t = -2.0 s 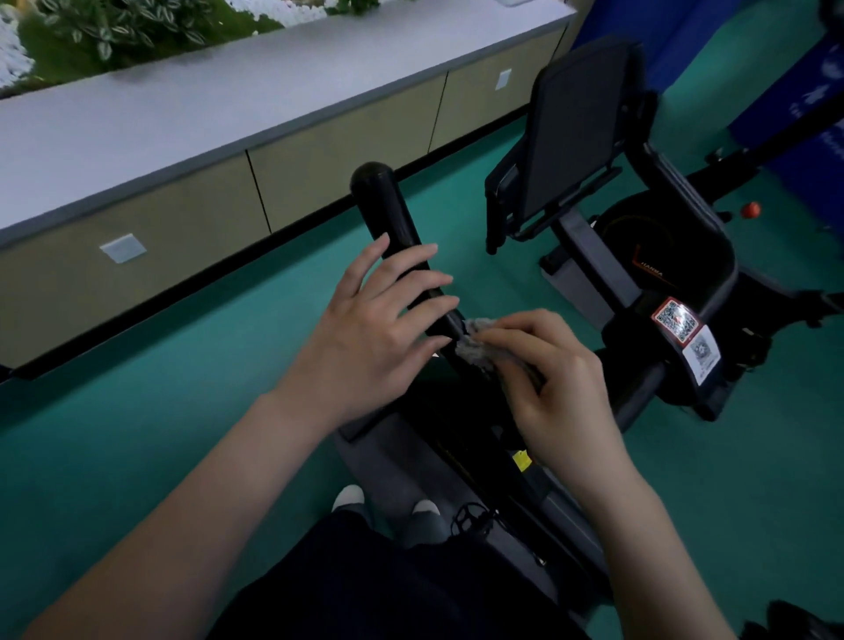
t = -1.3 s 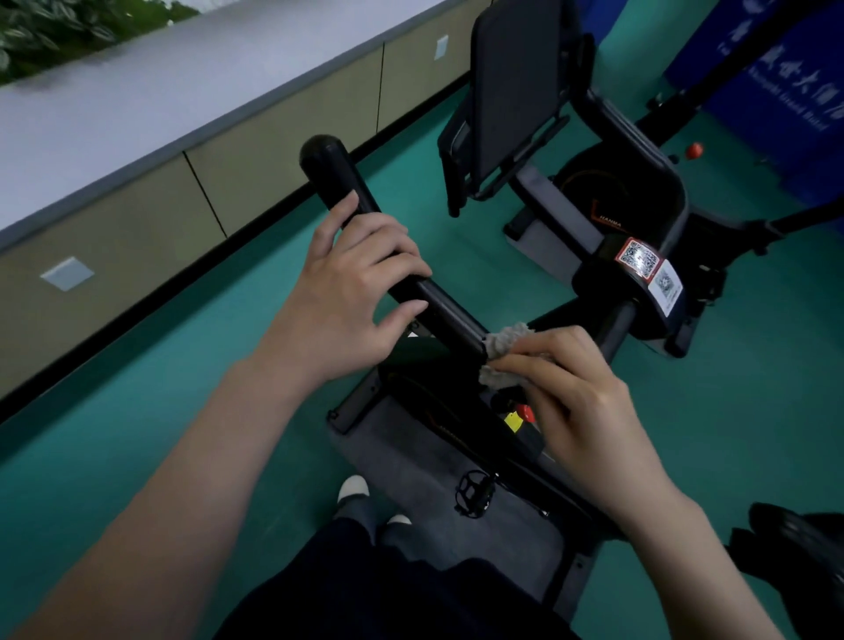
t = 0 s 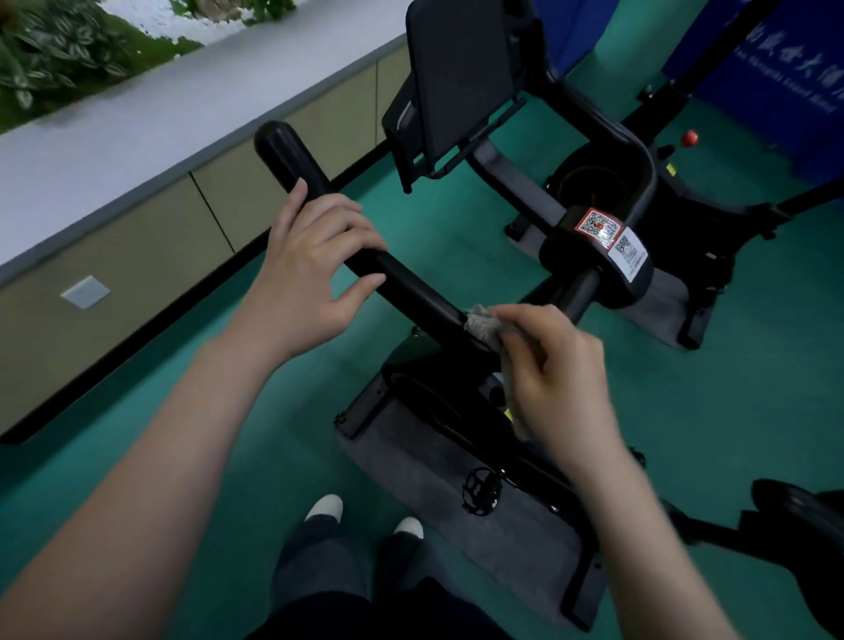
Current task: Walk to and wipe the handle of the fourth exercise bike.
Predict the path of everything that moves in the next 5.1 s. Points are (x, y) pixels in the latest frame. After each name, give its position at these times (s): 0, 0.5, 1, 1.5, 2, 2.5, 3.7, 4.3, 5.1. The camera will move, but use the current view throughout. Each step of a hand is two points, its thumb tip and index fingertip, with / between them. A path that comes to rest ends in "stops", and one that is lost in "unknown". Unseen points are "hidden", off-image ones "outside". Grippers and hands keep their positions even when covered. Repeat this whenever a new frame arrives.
gray cleaning cloth: (496, 346) (515, 377) (408, 354) (375, 334) (355, 305) (444, 346) (523, 369) (555, 349) (579, 280)
left hand: (385, 269)/(380, 246) (370, 271)/(376, 246) (353, 272)/(376, 243) (337, 252)/(367, 241) (332, 251)/(366, 238) (340, 254)/(367, 241) (492, 345)/(478, 322) stops
right hand: (510, 329)/(489, 317) (547, 371)/(559, 349) (442, 347)/(450, 348) (409, 326)/(415, 332) (378, 292)/(393, 281) (466, 336)/(481, 320) (539, 354)/(538, 337) (561, 327)/(554, 311) (578, 245)/(565, 246)

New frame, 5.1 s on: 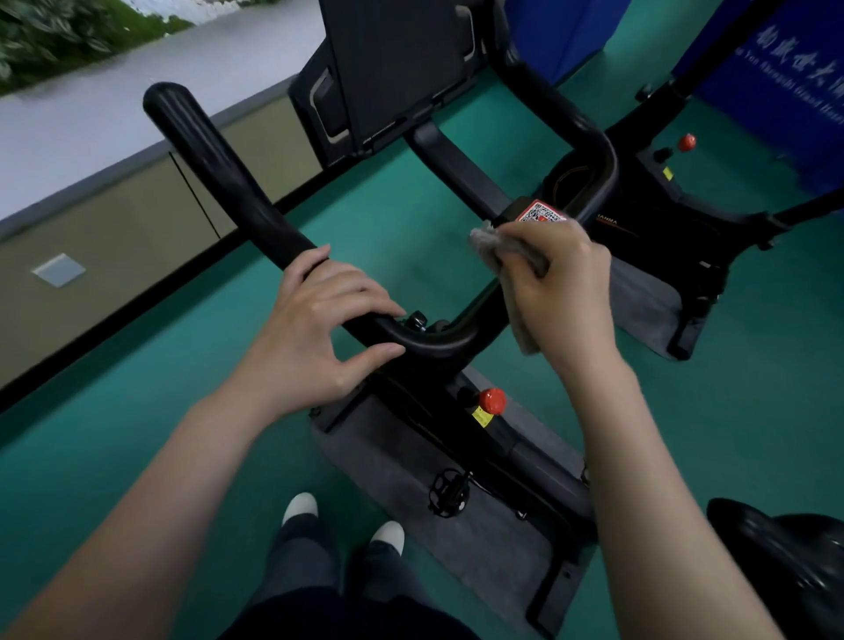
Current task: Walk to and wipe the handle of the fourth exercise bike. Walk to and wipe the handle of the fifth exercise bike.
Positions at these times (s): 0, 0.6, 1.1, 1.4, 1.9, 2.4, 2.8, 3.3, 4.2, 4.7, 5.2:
gray cleaning cloth: (505, 274) (416, 308) (428, 322) (549, 281) (528, 349) (467, 384) (407, 410) (461, 406) (405, 444) (418, 500) (418, 597)
left hand: (409, 340)/(402, 314) (395, 342)/(376, 286) (392, 339)/(378, 292) (397, 337)/(380, 299) (400, 335)/(377, 300) (400, 337)/(376, 299) (398, 334)/(376, 299) (399, 333)/(376, 299) (379, 350)/(374, 291) (341, 448)/(330, 379) outside/(225, 604)
right hand: (502, 236)/(493, 237) (401, 295)/(392, 295) (423, 318)/(410, 307) (548, 255)/(537, 237) (544, 323)/(545, 318) (490, 350)/(493, 337) (433, 376)/(431, 368) (493, 387)/(499, 376) (421, 405)/(423, 383) (420, 448)/(414, 427) (398, 547)/(386, 539)

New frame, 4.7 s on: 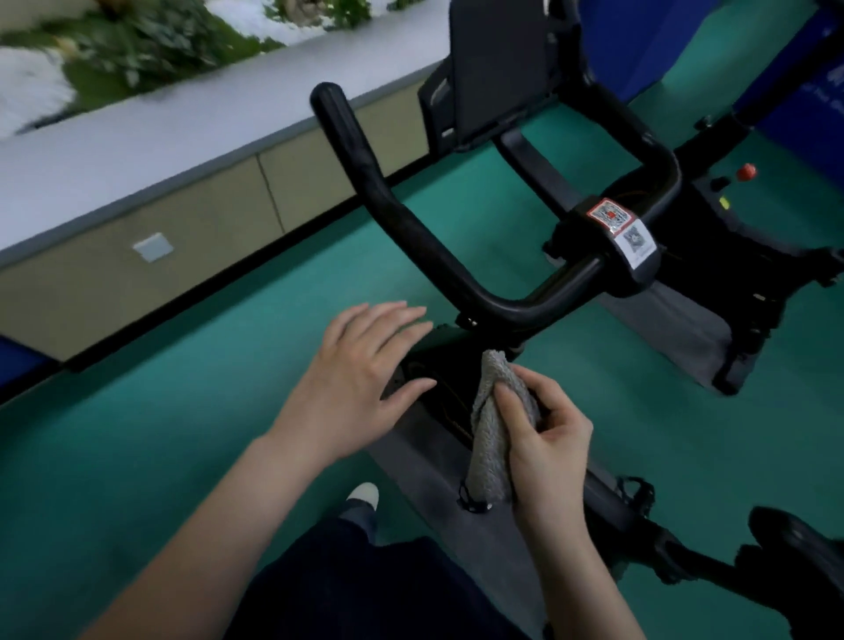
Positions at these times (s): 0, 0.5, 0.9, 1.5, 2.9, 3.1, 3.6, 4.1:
gray cleaning cloth: (494, 425) (486, 509) outside outside hidden hidden hidden hidden
left hand: (432, 377)/(423, 326) (372, 549)/(320, 501) outside unknown
right hand: (499, 383)/(496, 365) (472, 466)/(465, 454) (273, 618)/(255, 617) outside unknown

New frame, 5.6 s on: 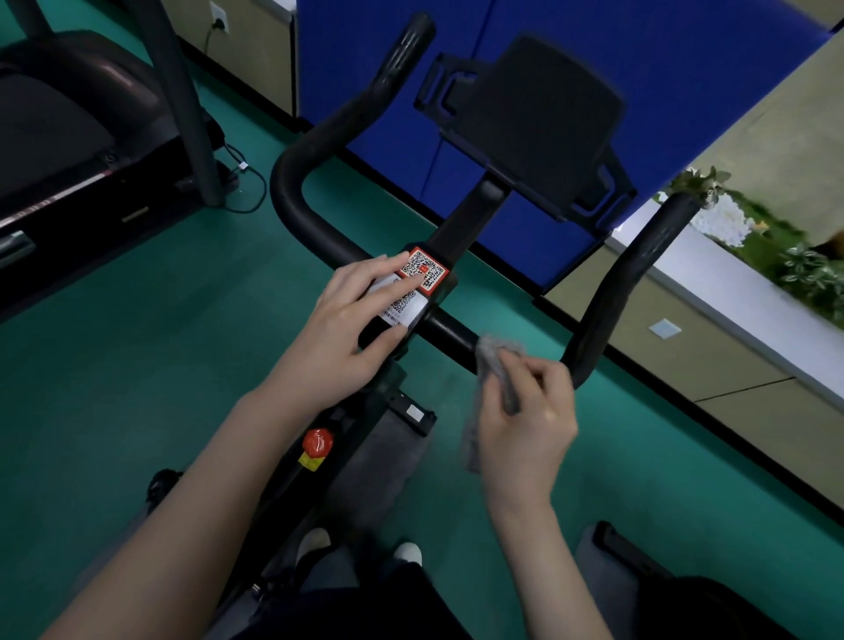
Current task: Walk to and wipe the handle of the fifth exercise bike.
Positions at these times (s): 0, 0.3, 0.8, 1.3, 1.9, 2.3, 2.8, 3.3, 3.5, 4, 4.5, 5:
gray cleaning cloth: (488, 387) (442, 372) (429, 406) (426, 406) (458, 436) (555, 426) (556, 398) (564, 371) (535, 366) (583, 374) (562, 361) (570, 372)
left hand: (404, 321)/(418, 275) (417, 312)/(428, 272) (446, 345)/(456, 318) (443, 339)/(457, 317) (491, 362)/(488, 334) (490, 361)/(486, 334) (487, 363)/(486, 333) (494, 369)/(486, 338) stops
right hand: (500, 368)/(503, 348) (453, 360)/(453, 342) (452, 375)/(449, 368) (436, 373)/(439, 357) (478, 394)/(474, 389) (576, 407)/(584, 398) (561, 388)/(568, 370) (580, 340)/(568, 325) (523, 337)/(514, 332) (563, 340)/(570, 336) (557, 351)/(560, 341) (570, 368)/(584, 357)

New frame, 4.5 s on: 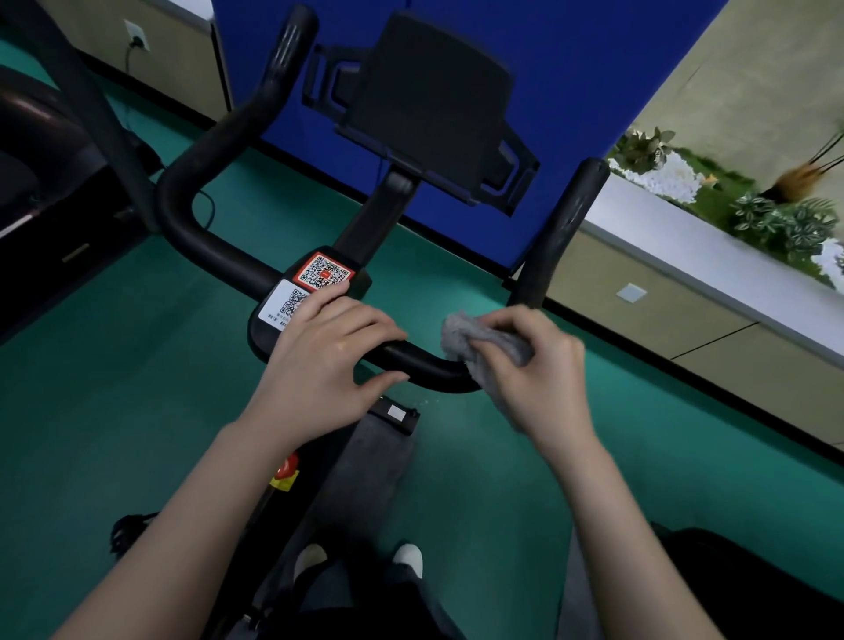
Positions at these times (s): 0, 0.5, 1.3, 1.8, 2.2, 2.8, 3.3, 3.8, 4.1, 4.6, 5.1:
gray cleaning cloth: (481, 350) (492, 360) (490, 363) (498, 400) (482, 411) (478, 417) (512, 393) (538, 304) (505, 318) (491, 336) (491, 314)
left hand: (412, 369)/(405, 334) (412, 370)/(404, 334) (413, 371)/(406, 335) (459, 396)/(453, 356) (459, 395)/(454, 355) (451, 384)/(457, 353) (488, 384)/(476, 354) (486, 379)/(477, 359) (488, 381)/(476, 362) (486, 382)/(458, 362) (501, 376)/(468, 360)
right hand: (477, 340)/(475, 330) (493, 355)/(501, 343) (508, 365)/(509, 348) (514, 389)/(522, 379) (493, 396)/(495, 385) (484, 389)/(484, 381) (516, 374)/(516, 365) (545, 317)/(542, 293) (509, 321)/(492, 300) (461, 342)/(450, 336) (481, 315)/(469, 310)

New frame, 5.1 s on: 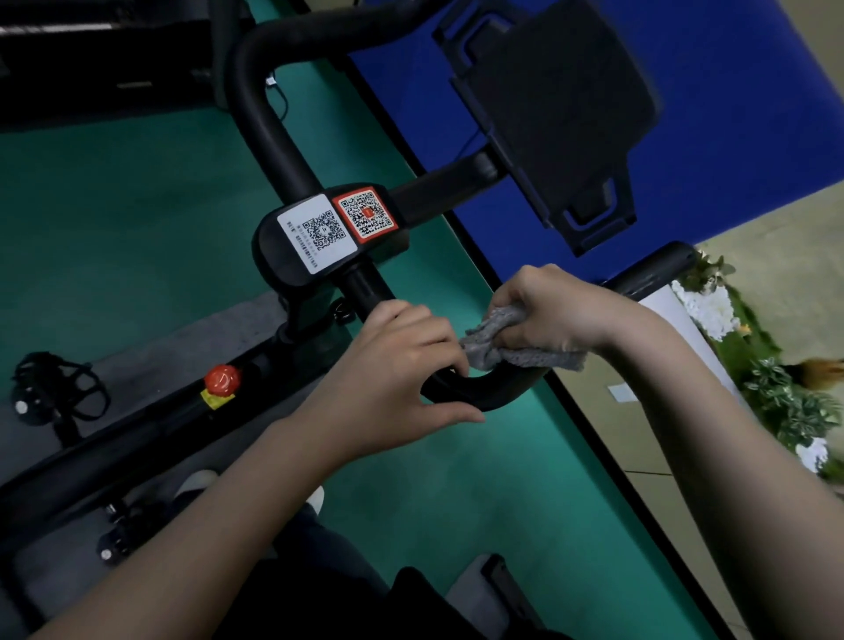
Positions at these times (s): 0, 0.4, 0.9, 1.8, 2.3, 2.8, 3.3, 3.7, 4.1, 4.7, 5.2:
gray cleaning cloth: (508, 343) (527, 325) (576, 342) (535, 377) (552, 362) (604, 336) (639, 298) (635, 318) (647, 309) (646, 269) (702, 242)
left hand: (492, 410)/(465, 375) (542, 396)/(496, 372) (547, 372)/(533, 348) (545, 378)/(544, 353) (563, 367)/(562, 334) (559, 362)/(562, 332) (563, 359)/(559, 327) (599, 321)/(600, 280) (612, 309)/(616, 279) (604, 317)/(612, 282) (601, 317)/(614, 282)
right hand: (497, 338)/(487, 327) (538, 325)/(517, 322) (585, 347)/(591, 327) (529, 369)/(534, 364) (552, 346)/(562, 338) (601, 336)/(624, 327) (640, 306)/(657, 291) (644, 316)/(665, 311) (661, 304)/(671, 299) (643, 280)/(660, 257) (696, 225)/(699, 215)

